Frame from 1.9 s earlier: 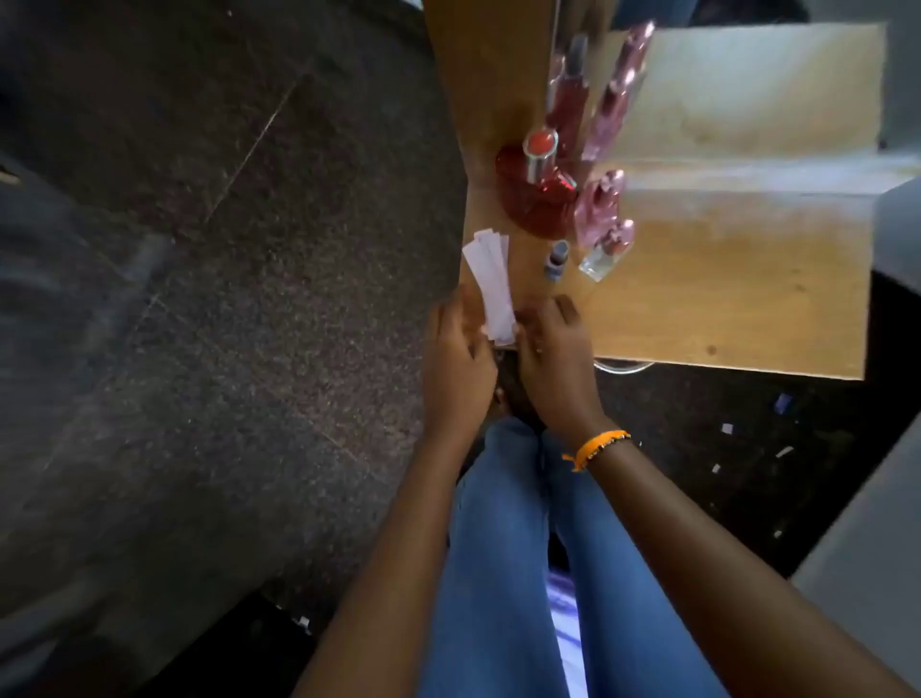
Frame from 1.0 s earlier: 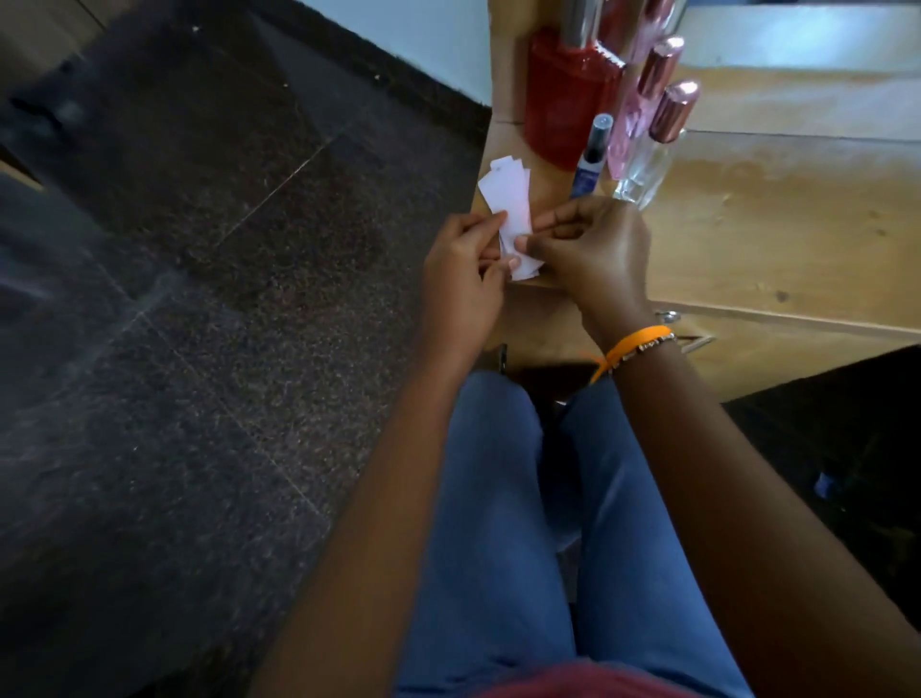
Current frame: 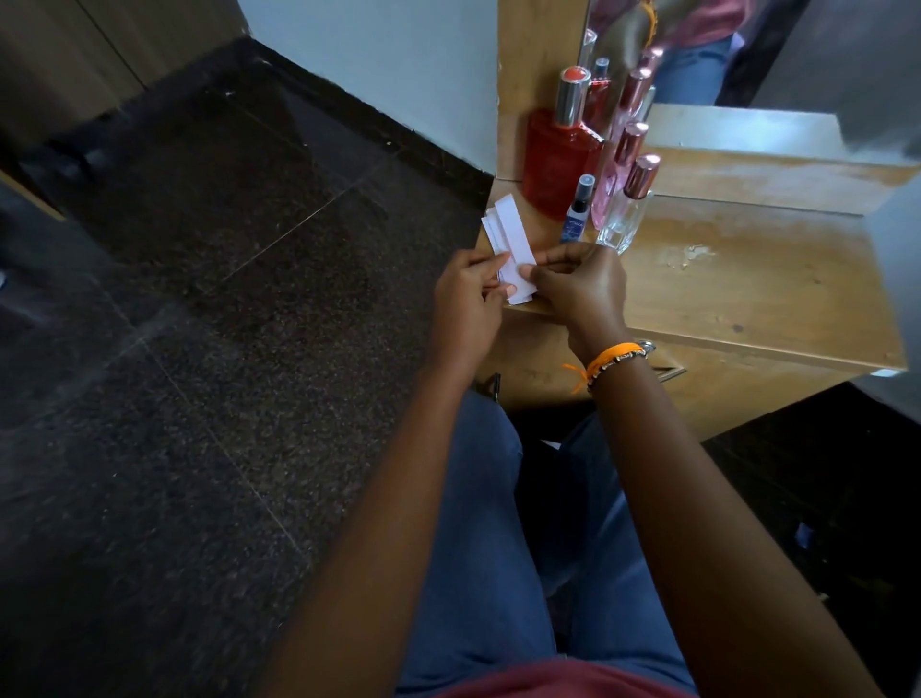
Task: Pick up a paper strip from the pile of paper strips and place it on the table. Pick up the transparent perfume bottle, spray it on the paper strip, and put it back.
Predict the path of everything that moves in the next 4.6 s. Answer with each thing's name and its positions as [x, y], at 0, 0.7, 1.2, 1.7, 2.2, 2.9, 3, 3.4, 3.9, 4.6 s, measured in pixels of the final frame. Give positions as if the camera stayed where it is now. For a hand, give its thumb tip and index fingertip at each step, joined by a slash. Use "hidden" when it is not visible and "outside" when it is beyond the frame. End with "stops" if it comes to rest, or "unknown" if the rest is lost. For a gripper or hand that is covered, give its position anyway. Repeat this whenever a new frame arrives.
white paper strip: [517, 245] [562, 245] [664, 279] [653, 284] [655, 284] [658, 285] [658, 285] [658, 285] [658, 285] [673, 298]
transparent perfume bottle: [622, 222] [622, 222] [622, 222] [622, 222] [633, 228] [628, 297] [620, 298] [627, 290] [732, 275] [758, 287]
rose-gold perfume cap: [640, 177] [640, 177] [640, 177] [640, 177] [653, 177] [698, 198] [695, 199] [663, 219] stops
left hand: [507, 288]/[501, 248] [507, 278]/[502, 245] [594, 294]/[600, 256] [599, 292]/[606, 255] [603, 273]/[612, 236] [651, 273]/[643, 233] [645, 276]/[630, 229] [649, 274]/[634, 233] [677, 247]/[672, 216] [658, 273]/[657, 236]
right hand: [517, 266]/[529, 264] [569, 273]/[570, 284] [667, 294]/[675, 292] [654, 290]/[658, 294] [625, 237]/[643, 217] [692, 201]/[698, 169] [694, 198]/[695, 170] [681, 220]/[689, 178] [693, 298]/[730, 243] [736, 282]/[737, 251]

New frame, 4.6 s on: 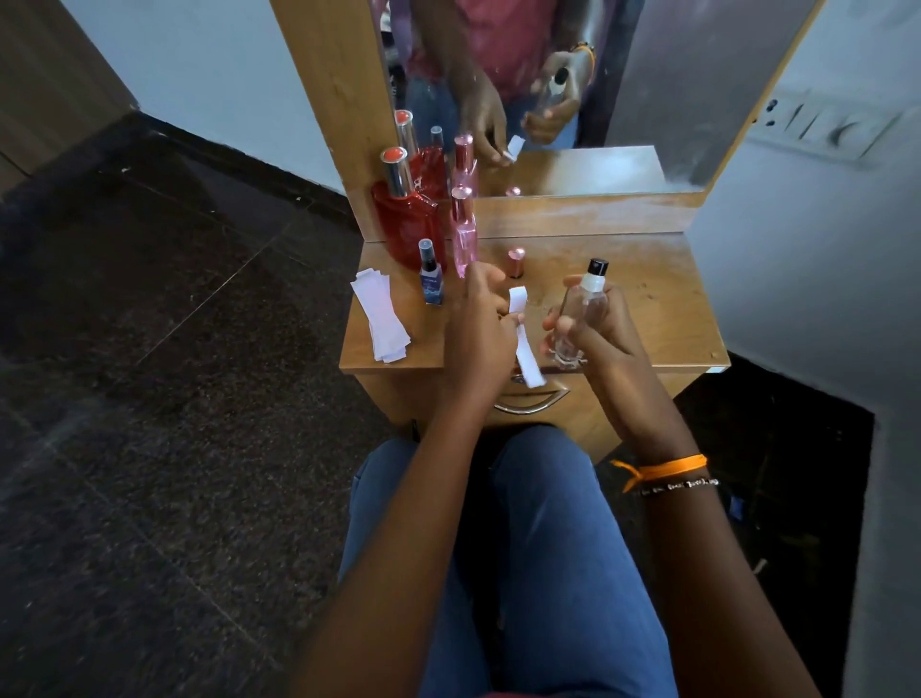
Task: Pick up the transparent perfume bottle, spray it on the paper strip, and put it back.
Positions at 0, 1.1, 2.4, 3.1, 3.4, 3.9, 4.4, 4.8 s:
white paper strip: [522, 338] [535, 373] [566, 319] [564, 307] stops
transparent perfume bottle: [578, 322] [559, 344] [635, 320] [611, 326] [603, 328] [571, 349] [588, 358] [561, 352]
rose-gold perfume cap: [515, 262] [515, 262] [515, 262] [515, 262] [542, 269] [561, 316] [597, 293] [585, 303]
left hand: [514, 313]/[504, 282] [534, 345]/[527, 303] [564, 311]/[562, 268] [524, 262]/[502, 224] [543, 260]/[543, 264] [560, 304]/[564, 302] [563, 341]/[578, 328] [560, 363]/[557, 324]
right hand: [559, 321]/[560, 291] [555, 355]/[544, 311] [625, 342]/[625, 278] [596, 338]/[602, 276] [587, 339]/[596, 277] [541, 368]/[544, 285] [600, 326]/[587, 265] [574, 309]/[587, 280]

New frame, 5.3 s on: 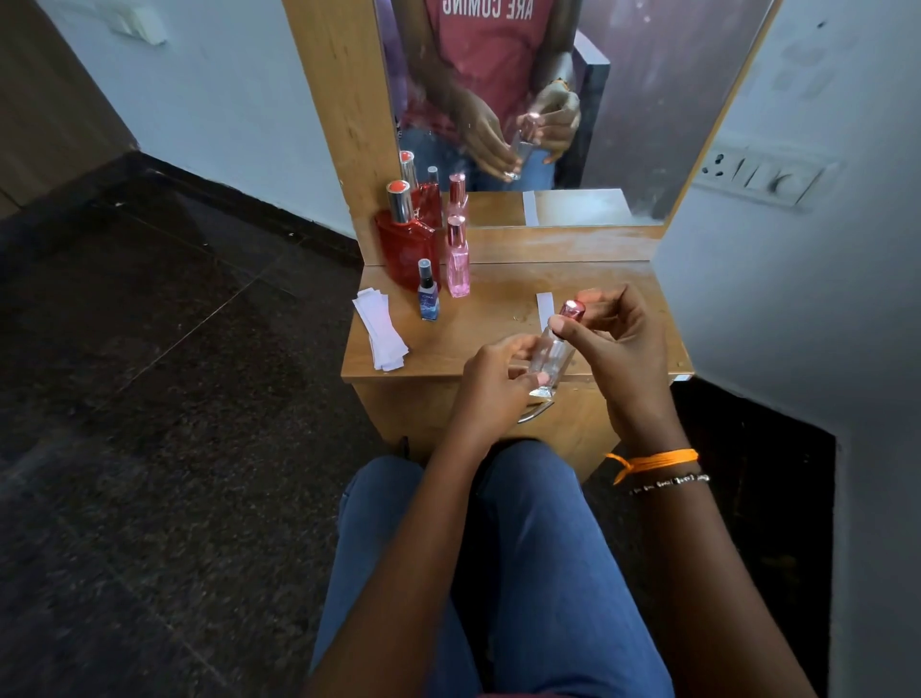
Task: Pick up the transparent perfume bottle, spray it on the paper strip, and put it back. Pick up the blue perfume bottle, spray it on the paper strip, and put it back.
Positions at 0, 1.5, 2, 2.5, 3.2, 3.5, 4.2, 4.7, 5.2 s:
white paper strip: hidden hidden hidden [382, 329] [371, 312] [375, 307] [407, 312] [481, 333] [478, 342]
transparent perfume bottle: [548, 358] [551, 275] stops
rose-gold perfume cap: [568, 317] [562, 239] stops
small blue perfume bottle: [429, 299] [429, 299] [429, 299] [429, 299] [429, 299] [429, 299] [429, 299] [429, 299] [459, 303]
small clear plastic cap: [424, 269] [424, 269] [424, 269] [424, 269] [424, 269] [424, 269] [424, 269] [424, 269] [457, 266]
left hand: [546, 369]/[545, 332] [514, 333]/[519, 313] [510, 336]/[517, 318] [384, 363]/[373, 332] [385, 363]/[378, 331] [386, 365]/[374, 325] [382, 352]/[368, 316] [437, 308]/[414, 276] [458, 295]/[455, 283]
right hand: [549, 321]/[573, 299] [551, 280]/[550, 250] [565, 279]/[581, 242] [406, 341]/[408, 337] [393, 337]/[396, 336] [402, 329]/[404, 330] [432, 340]/[436, 332] [494, 348]/[496, 343] [483, 282]/[485, 270]

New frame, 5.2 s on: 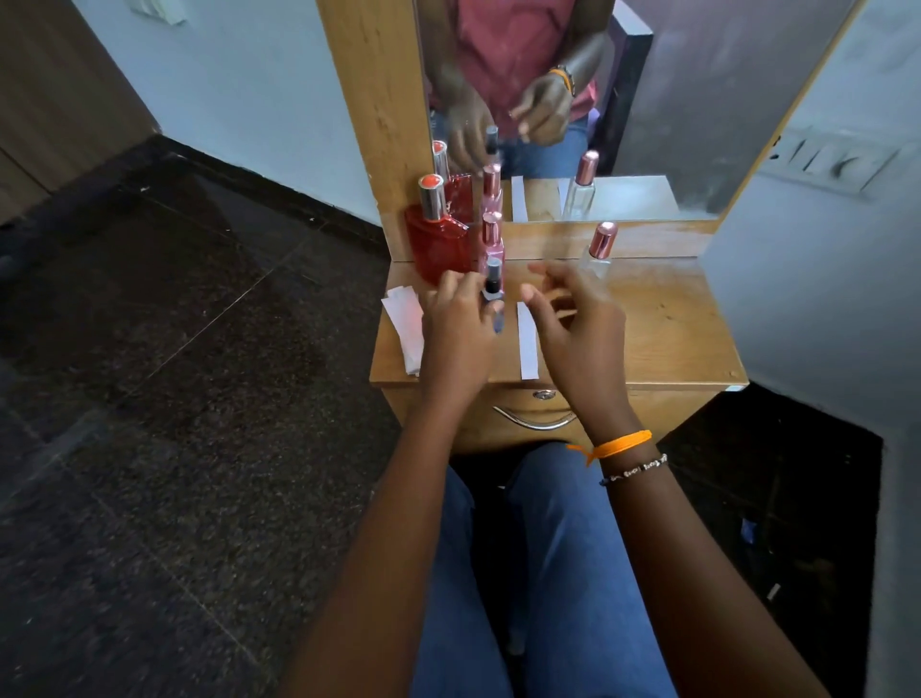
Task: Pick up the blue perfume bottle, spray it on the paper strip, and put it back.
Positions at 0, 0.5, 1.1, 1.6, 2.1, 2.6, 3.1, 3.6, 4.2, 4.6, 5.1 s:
white paper strip: [528, 340] [528, 340] [528, 340] [528, 340] [528, 340] [556, 349] [551, 385] [560, 403] [559, 405] [566, 397] [627, 336]
small blue perfume bottle: [494, 305] [517, 346] [447, 365] [509, 351] [585, 340] [595, 341] [595, 355] [593, 356] [592, 358] [613, 350] [668, 298]
small clear plastic cap: [494, 268] [533, 317] hidden hidden hidden hidden hidden [477, 324] [477, 324] [477, 324] [511, 326]
left hand: [493, 298]/[490, 284] [534, 325]/[549, 351] [459, 332]/[475, 320] [515, 330]/[515, 312] [527, 316]/[524, 284] [543, 335]/[520, 302] [538, 356]/[535, 354] [543, 359]/[543, 329] [549, 362]/[551, 331] [555, 354]/[543, 317] [486, 317]/[482, 306]
right hand: [523, 287]/[526, 274] [528, 301]/[524, 309] [492, 315]/[477, 312] [513, 351]/[508, 312] [576, 351]/[585, 307] [592, 321]/[578, 314] [602, 323]/[556, 306] [573, 365]/[556, 304] [577, 361]/[564, 309] [568, 348]/[596, 313] [632, 300]/[666, 272]

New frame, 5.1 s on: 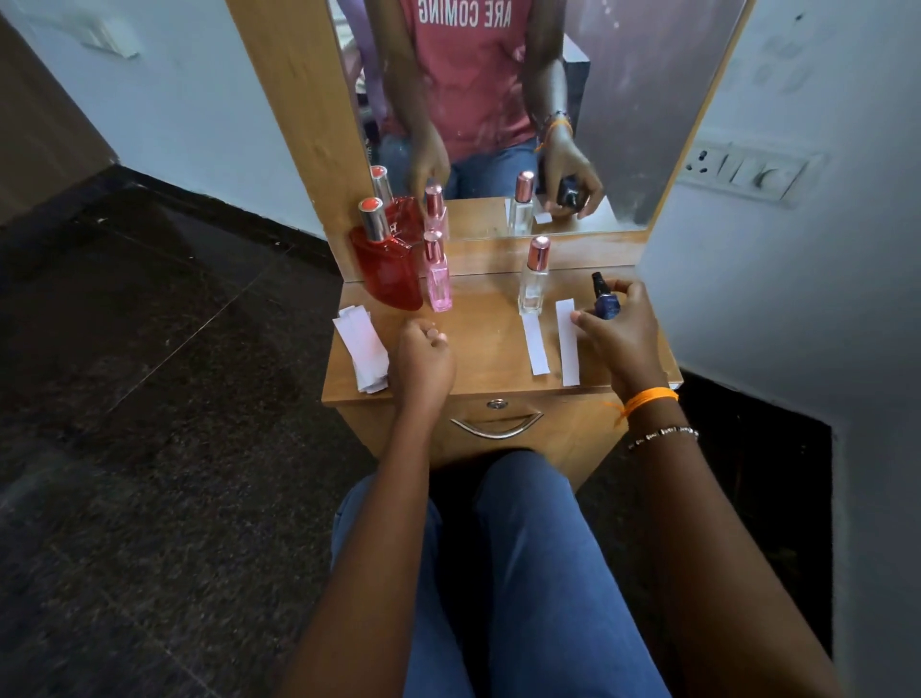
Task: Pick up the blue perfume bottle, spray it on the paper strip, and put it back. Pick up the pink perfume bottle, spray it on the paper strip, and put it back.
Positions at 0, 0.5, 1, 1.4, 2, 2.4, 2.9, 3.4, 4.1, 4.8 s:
white paper strip: hidden hidden hidden hidden hidden hidden hidden [367, 346] [355, 330] [472, 342]
small blue perfume bottle: [606, 305] [595, 298] [551, 364] [546, 375] [586, 327] [567, 290] stops
small clear plastic cap: [454, 339] [484, 340] [517, 311] [529, 348] [600, 284] [573, 256] stops
left hand: [435, 331]/[432, 321] [485, 334]/[489, 331] [521, 304]/[524, 304] [528, 329]/[533, 332] [517, 335]/[530, 336] [509, 336]/[527, 330] [475, 342]/[492, 332] [367, 375]/[358, 343] [370, 370]/[359, 343] [419, 355]/[408, 320]
right hand: [572, 309]/[603, 281] [571, 306]/[591, 281] [527, 361]/[544, 314] [524, 375]/[517, 320] [590, 319]/[594, 261] [588, 297]/[571, 236] [584, 307]/[594, 272] [381, 350]/[390, 338] [376, 345]/[378, 343] [479, 357]/[480, 350]

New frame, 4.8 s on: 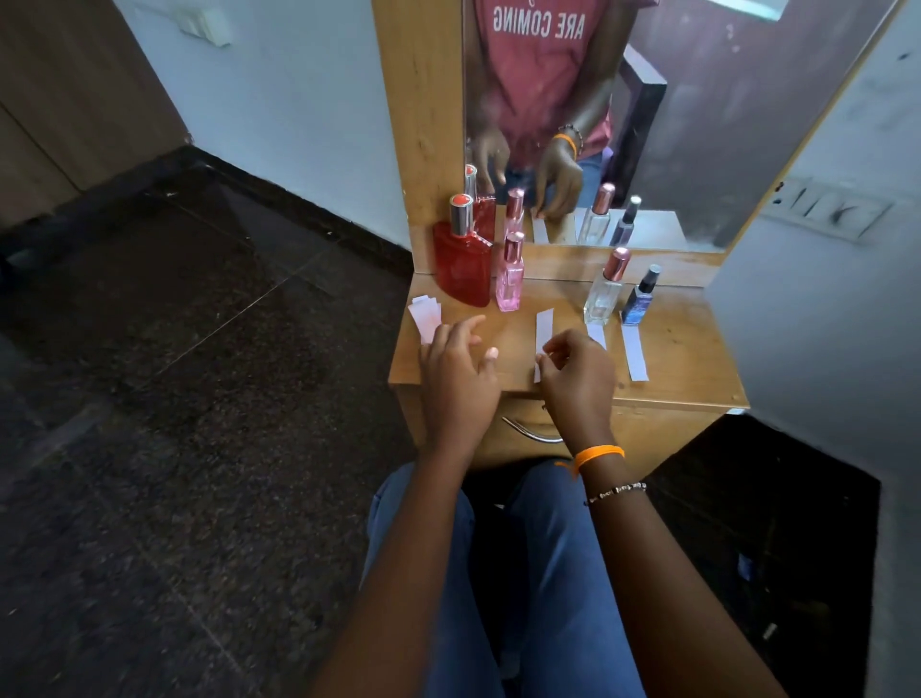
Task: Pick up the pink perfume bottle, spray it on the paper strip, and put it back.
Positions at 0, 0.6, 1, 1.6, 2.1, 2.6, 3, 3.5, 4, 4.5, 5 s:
white paper strip: [543, 343] [545, 351] [545, 351] [545, 351] [545, 351] [545, 351] [545, 351] [564, 379] [561, 400] [556, 400] [570, 350]
pink perfume bottle: [509, 285] [508, 285] [511, 326] [497, 356] [474, 349] [587, 377] [608, 371] [606, 381] [589, 384] [592, 383] [625, 377]
metallic pink perfume cap: [514, 246] [511, 248] [530, 284] [533, 280] [498, 313] stops
left hand: [489, 349]/[481, 315] [489, 341]/[489, 310] [522, 323]/[521, 287] [509, 342]/[510, 327] [485, 341]/[471, 317] [535, 330]/[547, 304] [536, 328]/[538, 310] [563, 364]/[554, 355] [560, 384]/[556, 360] [556, 384]/[549, 360] [572, 332]/[555, 307]
right hand: [542, 359]/[544, 352] [504, 298]/[510, 249] [514, 345]/[507, 296] [527, 287]/[522, 267] [521, 325]/[514, 280] [582, 386]/[579, 351] [606, 375]/[597, 341] [595, 358]/[584, 334] [559, 396]/[564, 334] [561, 394]/[570, 334] [590, 387]/[607, 324]

